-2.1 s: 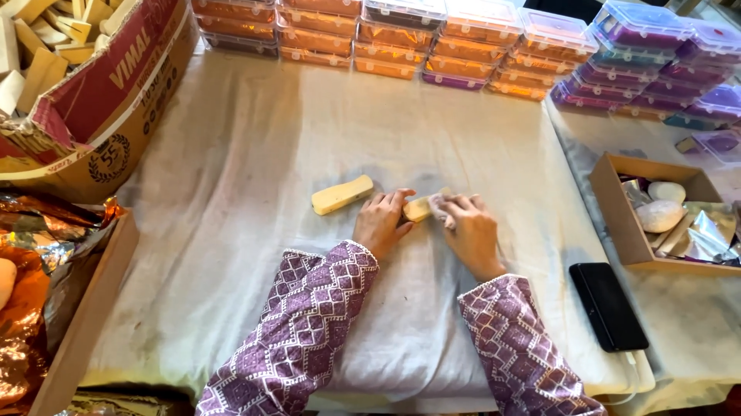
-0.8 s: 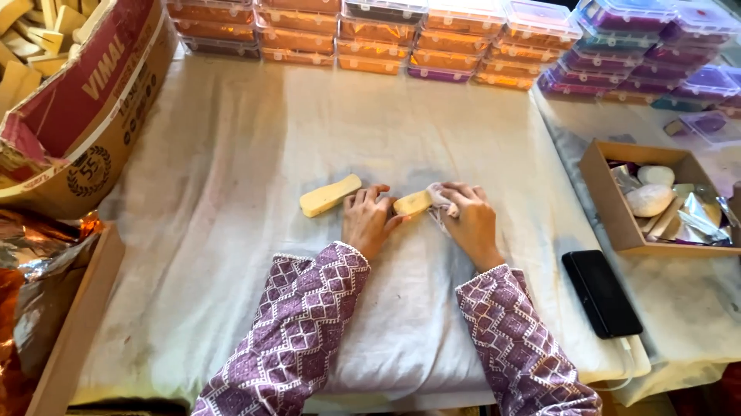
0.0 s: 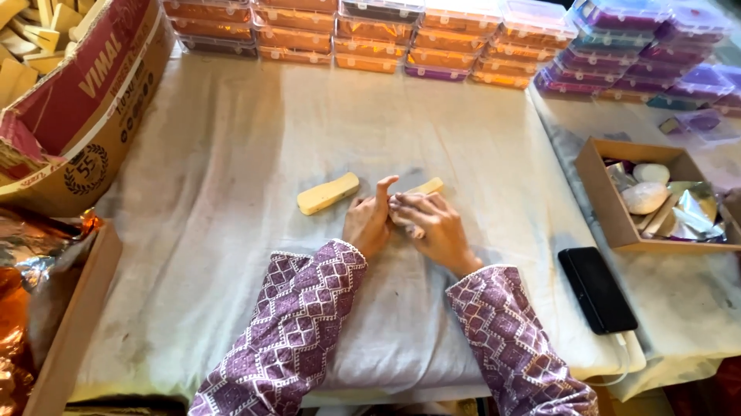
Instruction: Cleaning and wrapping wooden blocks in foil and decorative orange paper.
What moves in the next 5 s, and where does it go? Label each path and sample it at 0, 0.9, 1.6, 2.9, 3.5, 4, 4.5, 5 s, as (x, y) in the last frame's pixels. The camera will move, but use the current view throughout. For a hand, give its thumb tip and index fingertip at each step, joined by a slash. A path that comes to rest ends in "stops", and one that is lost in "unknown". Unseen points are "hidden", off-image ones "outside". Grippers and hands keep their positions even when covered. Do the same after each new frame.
wooden block: (419, 194) (448, 198) (435, 183) (451, 202) (425, 198) (416, 207) (415, 203) (426, 191)
pink cloth: (405, 214) (452, 194) (439, 207) (466, 195) (438, 205) (433, 214) (444, 209) (462, 198)
left hand: (391, 212)/(391, 176) (434, 221)/(430, 197) (429, 223)/(429, 188) (436, 226)/(435, 200) (433, 237)/(389, 164) (429, 245)/(416, 172) (430, 236)/(411, 168) (424, 213)/(401, 165)
right hand: (415, 223)/(396, 201) (467, 182)/(463, 168) (450, 192)/(437, 187) (480, 176)/(469, 172) (430, 203)/(434, 198) (424, 196)/(418, 204) (446, 185)/(434, 195) (462, 181)/(457, 174)

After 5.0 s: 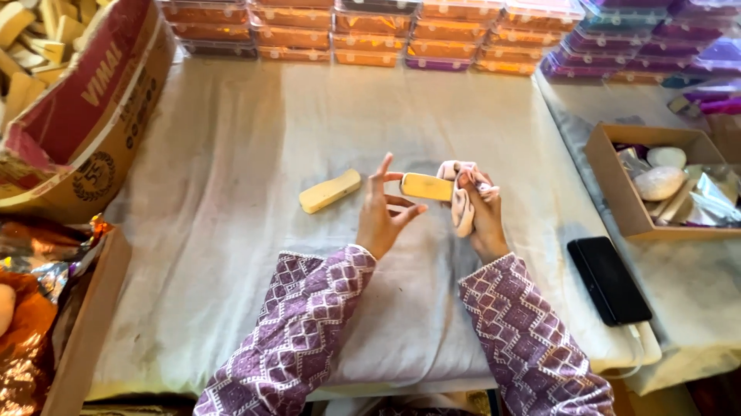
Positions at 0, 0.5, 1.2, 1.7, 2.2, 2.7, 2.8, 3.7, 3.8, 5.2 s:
wooden block: (427, 187) (457, 207) (410, 182) (458, 214) (426, 199) (422, 209) (425, 208) (451, 198) (459, 203) (401, 197)
pink cloth: (464, 194) (472, 189) (445, 212) (479, 191) (446, 212) (442, 212) (445, 211) (477, 187) (484, 187) (437, 209)
left hand: (425, 210)/(401, 162) (447, 242)/(445, 207) (417, 212)/(398, 155) (440, 236)/(445, 202) (436, 244)/(415, 165) (434, 247)/(423, 171) (437, 245)/(425, 171) (439, 224)/(434, 189) (441, 229)/(446, 202) (391, 205)/(401, 173)
right hand: (464, 176)/(459, 169) (479, 180)/(470, 170) (435, 196)/(425, 190) (484, 178)/(482, 172) (434, 210)/(425, 201) (433, 195)/(424, 201) (441, 191)/(429, 195) (485, 173)/(482, 171) (492, 170)/(490, 168) (431, 197)/(422, 192)

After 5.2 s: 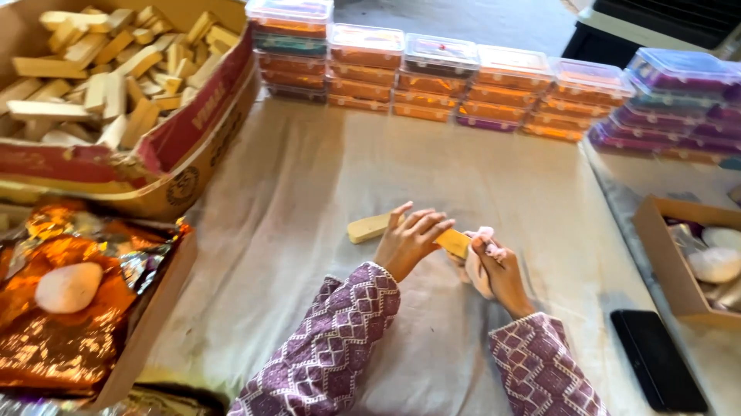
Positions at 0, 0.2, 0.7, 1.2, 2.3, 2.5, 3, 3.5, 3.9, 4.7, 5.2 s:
wooden block: (449, 239) (446, 241) (354, 199) stops
wooden block: (375, 226) (375, 226) (375, 226) (384, 225) (485, 280) (477, 275) (488, 270) (468, 244) (456, 232) (460, 244) (469, 256)
pink cloth: (482, 257) (483, 255) (485, 249) (488, 248) (501, 248) (493, 247) (509, 251) (478, 249) (476, 249) (494, 236) (512, 240)
left hand: (438, 246)/(452, 217) (435, 247)/(442, 223) (351, 208)/(341, 185) (376, 240)/(370, 194) (491, 307)/(494, 253) (483, 302)/(492, 253) (480, 309)/(503, 263) (470, 283)/(469, 230) (454, 261)/(448, 212) (461, 254)/(450, 234) (460, 256)/(451, 247)
right hand: (477, 244)/(468, 239) (484, 243)/(478, 239) (487, 238)/(504, 222) (484, 238)/(499, 225) (506, 244)/(503, 235) (498, 248)/(495, 237) (516, 235)/(513, 229) (481, 237)/(478, 229) (476, 237)/(470, 233) (503, 228)/(499, 225) (519, 222)/(515, 223)

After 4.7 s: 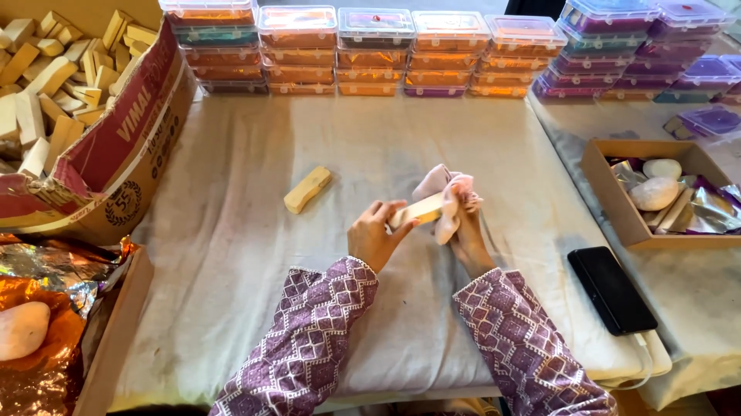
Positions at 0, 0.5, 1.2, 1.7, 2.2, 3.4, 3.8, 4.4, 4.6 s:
wooden block: (419, 211) (430, 222) (438, 222) (430, 190) (401, 207) (433, 223) (411, 189) (405, 212) (417, 214)
pink cloth: (449, 199) (467, 200) (456, 198) (433, 211) (421, 224) (443, 205) (423, 223) (440, 215) (453, 206)
left hand: (417, 222)/(404, 204) (417, 224)/(409, 216) (437, 247)/(435, 216) (422, 231)/(412, 195) (409, 220)/(394, 178) (428, 248)/(413, 194) (407, 230)/(376, 171) (395, 218)/(391, 191) (402, 224)/(395, 197)
right hand: (456, 189)/(453, 187) (470, 181)/(467, 182) (464, 186)/(460, 182) (434, 202)/(426, 196) (417, 214)/(411, 219) (447, 198)/(438, 191) (423, 208)/(414, 201) (431, 207)/(430, 205) (450, 196)/(451, 192)

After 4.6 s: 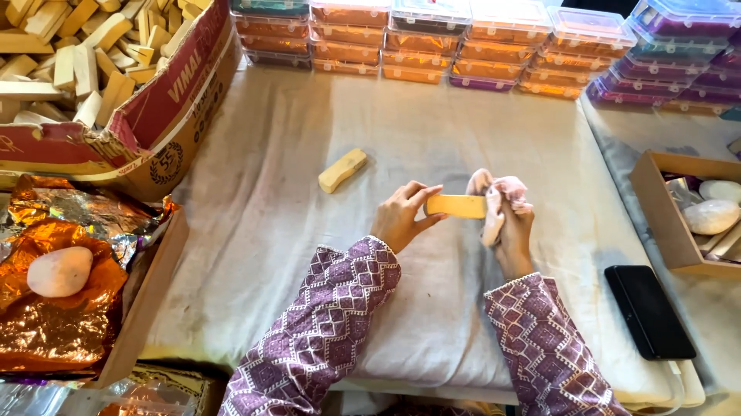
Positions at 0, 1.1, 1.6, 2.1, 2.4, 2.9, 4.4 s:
wooden block: (456, 206) (463, 180) (448, 184) (451, 198) (466, 206) (464, 204) (483, 216)
pink cloth: (496, 202) (469, 215) (470, 212) (489, 197) (482, 195) (474, 209) (500, 197)
left hand: (444, 213)/(440, 186) (455, 229)/(442, 167) (445, 210)/(431, 156) (438, 206)/(427, 187) (465, 229)/(450, 211) (459, 237)/(460, 188) (477, 247)/(476, 201)
right hand: (494, 192)/(495, 188) (470, 203)/(459, 197) (464, 200)/(459, 200) (490, 188)/(484, 190) (492, 191)/(482, 184) (488, 199)/(466, 188) (503, 193)/(500, 183)

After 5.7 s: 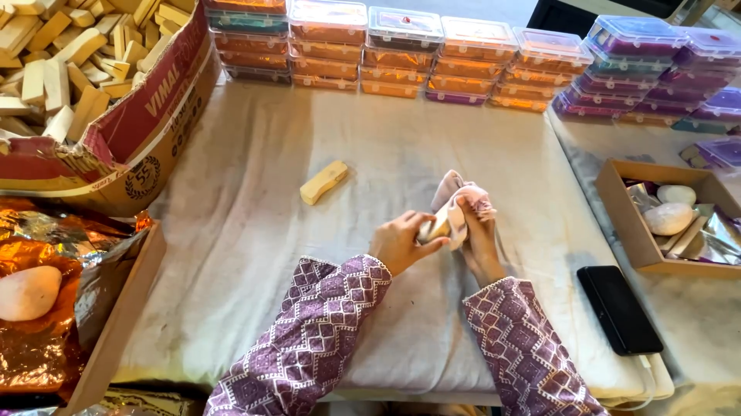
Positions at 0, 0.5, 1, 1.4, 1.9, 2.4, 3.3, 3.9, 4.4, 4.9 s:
wooden block: (437, 225) (454, 224) (433, 200) (425, 198) (416, 212) (439, 225) (421, 198) (425, 215) (456, 228) (442, 212)
pink cloth: (462, 203) (468, 203) (449, 223) (443, 224) (447, 222) (465, 209) (444, 225) (458, 215) (470, 204) (459, 217)
left hand: (444, 239)/(431, 218) (451, 257)/(452, 224) (437, 241)/(419, 184) (429, 229)/(403, 174) (414, 208)/(401, 174) (436, 237)/(429, 221) (434, 239)/(407, 175) (420, 222)/(420, 197) (452, 248)/(445, 226) (443, 251)/(438, 201)
right hand: (469, 199)/(468, 193) (477, 197)/(465, 191) (455, 211)/(436, 205) (447, 214)/(438, 206) (448, 212)/(439, 208) (468, 204)/(471, 190) (440, 217)/(436, 203) (455, 208)/(449, 204) (476, 199)/(473, 194) (464, 204)/(444, 198)

